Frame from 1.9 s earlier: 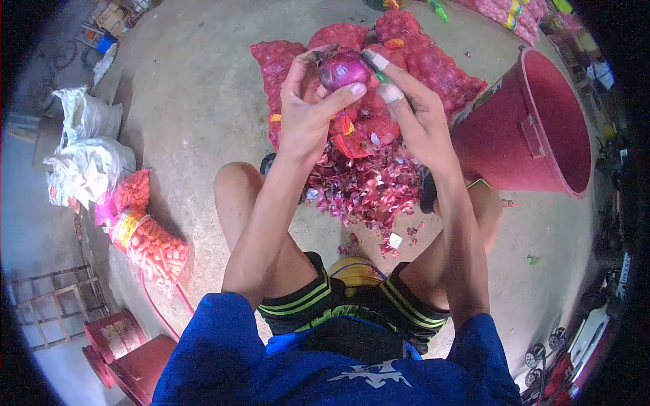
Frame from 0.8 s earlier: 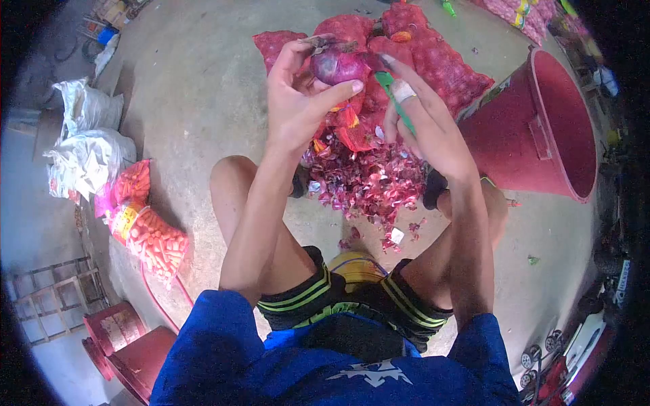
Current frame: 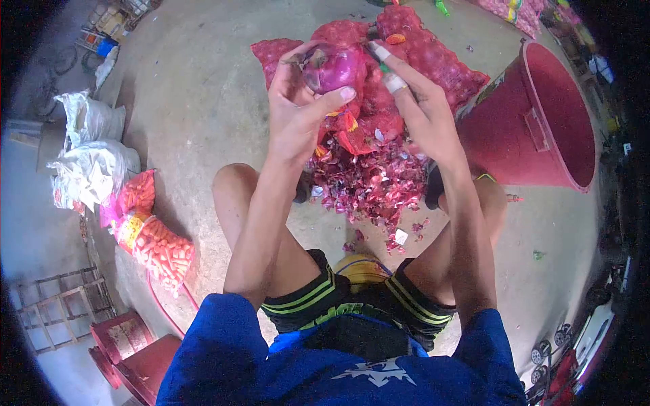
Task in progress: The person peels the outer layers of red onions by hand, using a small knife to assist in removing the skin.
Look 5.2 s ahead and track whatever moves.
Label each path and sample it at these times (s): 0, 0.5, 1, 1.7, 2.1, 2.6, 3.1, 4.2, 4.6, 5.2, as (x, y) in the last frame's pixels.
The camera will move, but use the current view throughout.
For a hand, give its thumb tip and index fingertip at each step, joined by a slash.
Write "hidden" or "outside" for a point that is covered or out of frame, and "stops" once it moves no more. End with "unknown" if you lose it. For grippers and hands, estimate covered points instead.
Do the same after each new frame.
peeled red onion: (333, 69) (319, 67) (335, 77) (336, 82) (344, 101) (338, 90) (328, 89) (307, 96) (312, 105) (318, 98)
green-handled knife: (384, 69) (403, 99) (403, 94) (397, 91) (375, 124) (418, 115) (383, 91) (397, 101) (394, 111) (396, 100)
left hand: (352, 96)/(319, 45) (311, 70)/(310, 46) (340, 79)/(348, 72) (305, 53)/(353, 78) (326, 74)/(355, 102) (312, 66)/(346, 76) (370, 92)/(335, 71) (315, 106)/(340, 65) (313, 128)/(352, 87) (326, 118)/(348, 68)
right hand: (390, 81)/(379, 53) (393, 106)/(396, 83) (393, 101)/(397, 80) (408, 95)/(393, 54) (384, 132)/(363, 96) (418, 117)/(417, 101) (384, 100)/(382, 71) (402, 83)/(385, 106) (398, 88)/(383, 121) (402, 78)/(389, 100)

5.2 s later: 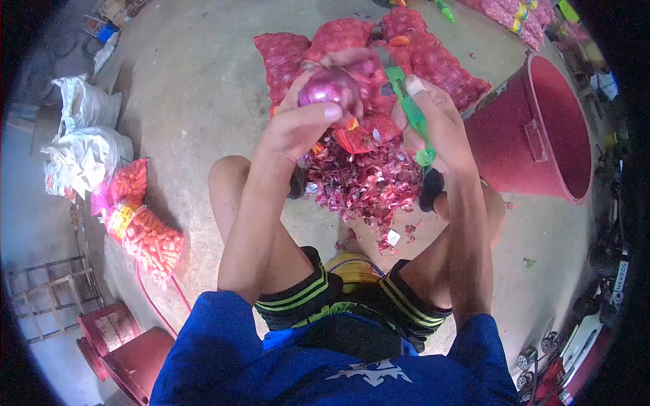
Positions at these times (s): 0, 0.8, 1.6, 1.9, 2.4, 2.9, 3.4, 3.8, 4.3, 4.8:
peeled red onion: (329, 93) (329, 67) (336, 77) (339, 85) (358, 86) (365, 83) (356, 69) (333, 72) (343, 87) (348, 90)
green-handled knife: (405, 101) (374, 85) (383, 85) (378, 96) (404, 73) (422, 60) (467, 57) (424, 89) (380, 99) (416, 68)
left hand: (337, 114)/(361, 66) (300, 51)/(334, 51) (304, 57)/(344, 60) (303, 63)/(353, 69) (328, 77)/(358, 70) (376, 105)/(371, 54) (334, 64)/(357, 65) (298, 56)/(338, 68) (311, 58)/(350, 79) (302, 56)/(353, 78)
right hand: (413, 80)/(398, 101) (381, 104)/(380, 82) (387, 98)/(378, 59) (382, 109)/(370, 66) (405, 81)/(395, 47) (424, 69)/(423, 42) (461, 71)/(467, 44) (432, 81)/(435, 53) (381, 110)/(366, 70) (416, 72)/(410, 45)

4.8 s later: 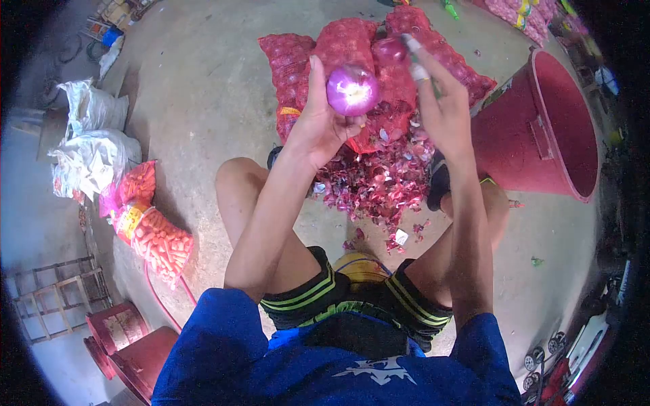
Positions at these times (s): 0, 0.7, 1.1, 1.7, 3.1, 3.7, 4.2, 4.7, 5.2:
peeled red onion: (351, 90) (348, 91) (354, 86) (352, 87) (311, 58) (325, 60) (329, 61) (334, 64) (338, 71)
green-handled knife: (418, 67) (383, 103) (392, 82) (409, 73) (407, 75) (381, 90) (377, 97) (382, 95) (388, 95)
left hand: (305, 58)/(357, 79) (317, 54)/(356, 78) (326, 56)/(357, 72) (365, 111)/(344, 59) (279, 64)/(305, 50) (332, 78)/(305, 41) (348, 88)/(308, 40) (338, 83)/(313, 50) (308, 63)/(336, 62)
right hand: (419, 71)/(412, 44) (383, 114)/(369, 70) (390, 95)/(378, 61) (416, 91)/(406, 61) (417, 83)/(414, 50) (383, 102)/(379, 60) (377, 108)/(379, 58) (386, 108)/(384, 57) (391, 107)/(389, 56)

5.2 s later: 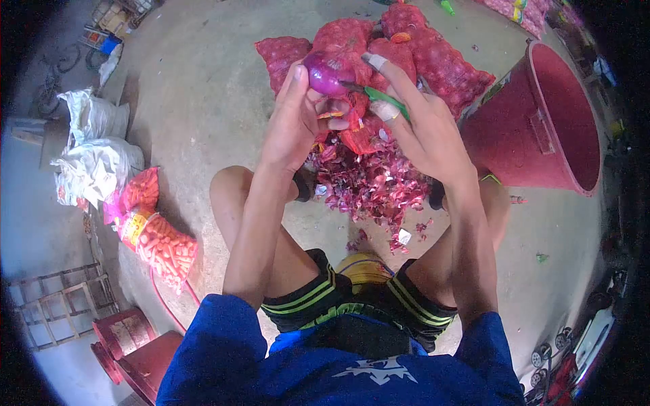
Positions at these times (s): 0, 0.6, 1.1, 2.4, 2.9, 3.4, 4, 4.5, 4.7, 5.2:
peeled red onion: (329, 74) (329, 67) (335, 77) (332, 77) (320, 73) (333, 82) (354, 89) (356, 91) (349, 77) (358, 85)
green-handled knife: (379, 96) (375, 95) (379, 101) (386, 104) (390, 107) (368, 99) (434, 57) (436, 87) (426, 91) (399, 102)
left hand: (298, 68)/(327, 65) (341, 88)/(312, 51) (312, 70)/(325, 56) (293, 65)/(347, 72) (274, 64)/(332, 77) (296, 64)/(345, 82) (309, 67)/(359, 81) (321, 68)/(365, 81) (332, 73)/(344, 64) (376, 113)/(338, 57)
right hand: (382, 108)/(377, 56) (379, 110)/(378, 52) (381, 114)/(379, 58) (392, 119)/(384, 57) (393, 114)/(379, 63) (387, 114)/(359, 77) (429, 66)/(429, 33) (435, 73)/(422, 35) (435, 84)/(435, 51) (398, 116)/(403, 50)

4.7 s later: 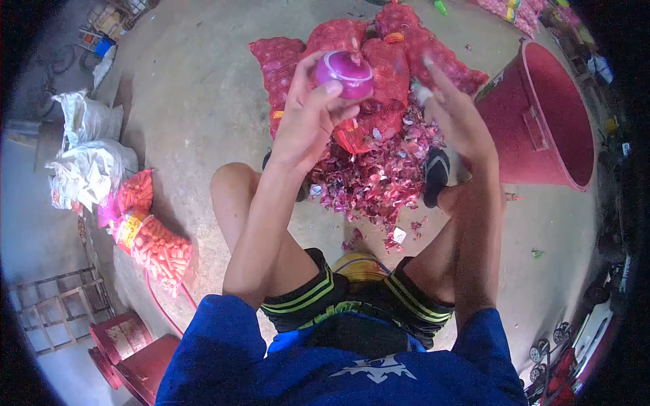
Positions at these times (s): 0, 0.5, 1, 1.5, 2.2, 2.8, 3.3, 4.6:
peeled red onion: (344, 76) (353, 84) (355, 110) (569, 117) hidden hidden hidden hidden
green-handled knife: (420, 89) (395, 100) (431, 105) (484, 143) (498, 141) (498, 145) (493, 139) (389, 112)
red onion with dry skin: hidden hidden hidden hidden hidden hidden (403, 87) (350, 99)
left hand: (329, 72)/(341, 63) (372, 111)/(335, 56) (379, 145)/(358, 77) (517, 54)/(511, 27) (389, 108)/(385, 100) (379, 78)/(376, 73) (402, 101)/(404, 77) (370, 118)/(348, 76)
right hand: (430, 83)/(429, 50) (394, 114)/(398, 49) (431, 115)/(434, 96) (479, 145)/(485, 133) (498, 144)/(501, 125) (496, 144)/(504, 134) (496, 154)/(498, 123) (396, 128)/(396, 74)

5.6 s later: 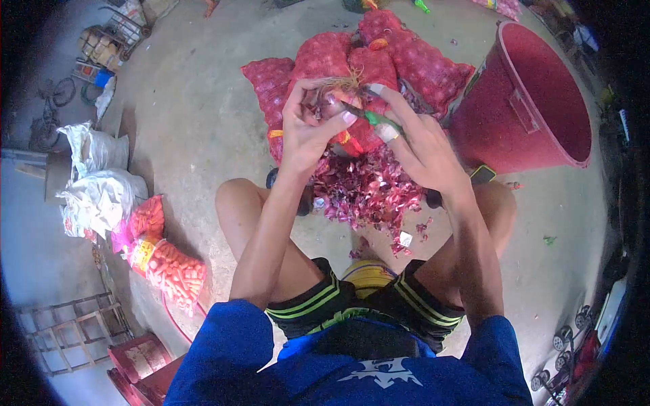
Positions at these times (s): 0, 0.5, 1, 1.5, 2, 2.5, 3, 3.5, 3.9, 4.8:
green-handled knife: (374, 119) (377, 120) (377, 112) (375, 112) (375, 105) (394, 108) (411, 101) (398, 107) (369, 120) (388, 78)
red onion with dry skin: (341, 106) (343, 106) (340, 108) (339, 110) (346, 109) (349, 90) (334, 90) (322, 94) (323, 98) (315, 101)
left hand: (353, 117)/(330, 84) (353, 118)/(333, 85) (351, 121)/(334, 94) (348, 128)/(334, 95) (350, 128)/(341, 90) (353, 106)/(333, 72) (316, 101)/(328, 77) (338, 114)/(307, 72) (342, 118)/(313, 75) (339, 116)/(307, 85)
right hand: (388, 135)/(379, 86) (388, 137)/(383, 86) (382, 127)/(379, 79) (378, 126)/(366, 87) (382, 118)/(369, 87) (391, 100)/(379, 77) (410, 97)/(404, 71) (407, 117)/(401, 90) (379, 136)/(362, 88) (395, 92)/(388, 62)

